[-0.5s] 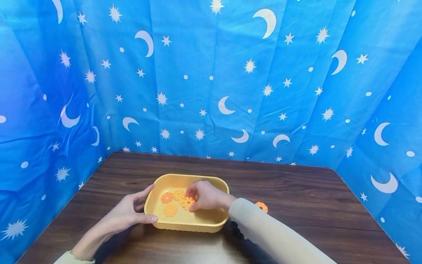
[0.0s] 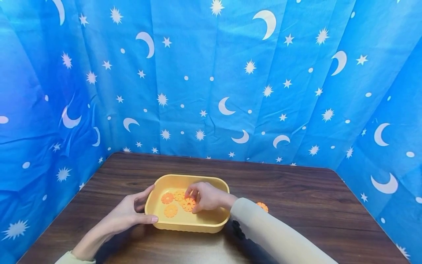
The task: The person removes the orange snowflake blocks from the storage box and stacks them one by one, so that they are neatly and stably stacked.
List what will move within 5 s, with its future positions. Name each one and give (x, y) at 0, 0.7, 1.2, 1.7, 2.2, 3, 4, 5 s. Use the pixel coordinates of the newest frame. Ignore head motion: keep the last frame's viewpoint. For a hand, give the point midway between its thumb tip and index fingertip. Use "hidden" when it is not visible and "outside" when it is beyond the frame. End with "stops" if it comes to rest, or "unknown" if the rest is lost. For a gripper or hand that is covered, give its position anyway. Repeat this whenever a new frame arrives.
orange snowflake block: (189, 205) (188, 203) (188, 201) (190, 198) (199, 198) (221, 196) (248, 200) (263, 207)
right hand: (192, 205) (191, 204) (192, 201) (195, 198) (203, 198) (225, 196) (251, 200) (267, 206)

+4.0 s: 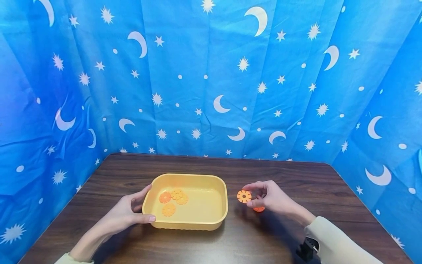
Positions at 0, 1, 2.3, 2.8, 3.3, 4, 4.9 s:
orange snowflake block: (244, 197) (259, 203) stops
right hand: (247, 196) (263, 202) (261, 203) (247, 199) (221, 196) (188, 202) (171, 212)

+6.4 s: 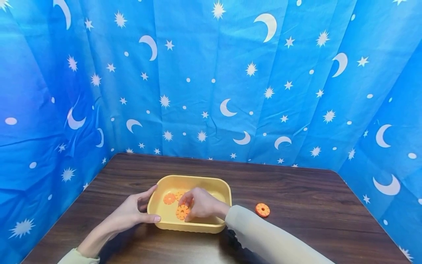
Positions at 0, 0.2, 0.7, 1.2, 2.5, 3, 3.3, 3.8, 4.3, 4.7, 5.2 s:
orange snowflake block: (183, 212) (183, 210) (182, 206) (187, 200) (224, 194) (240, 196) (250, 199) (263, 205) (264, 208) stops
right hand: (185, 214) (185, 212) (185, 207) (191, 200) (227, 194) (242, 196) (253, 199) (265, 204) (267, 207) stops

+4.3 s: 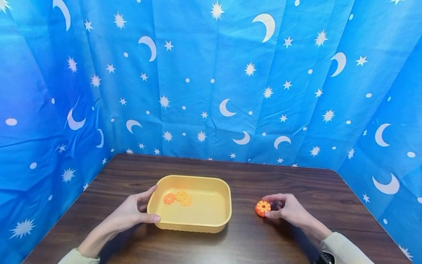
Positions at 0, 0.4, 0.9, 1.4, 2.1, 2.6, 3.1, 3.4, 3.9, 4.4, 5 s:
right hand: (267, 207) (266, 209) (266, 208) (265, 208) (237, 191) (202, 190) (191, 199) (191, 202) (190, 202) (188, 206) (187, 208)

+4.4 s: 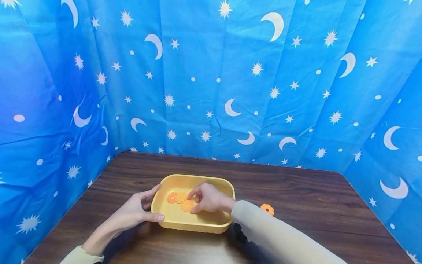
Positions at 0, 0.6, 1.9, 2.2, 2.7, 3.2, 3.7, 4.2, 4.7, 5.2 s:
orange snowflake block: (188, 205) (187, 208) (188, 207) (185, 205) (187, 204) (198, 201) (215, 200) (242, 198) (265, 202) (268, 207)
right hand: (192, 206) (191, 207) (191, 207) (190, 205) (192, 206) (202, 201) (219, 201) (245, 198) (268, 202) (272, 206)

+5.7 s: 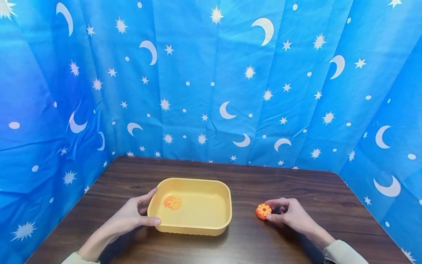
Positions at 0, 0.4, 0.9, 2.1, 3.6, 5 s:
right hand: (268, 209) (268, 211) (268, 211) (249, 196) (184, 204) (182, 195)

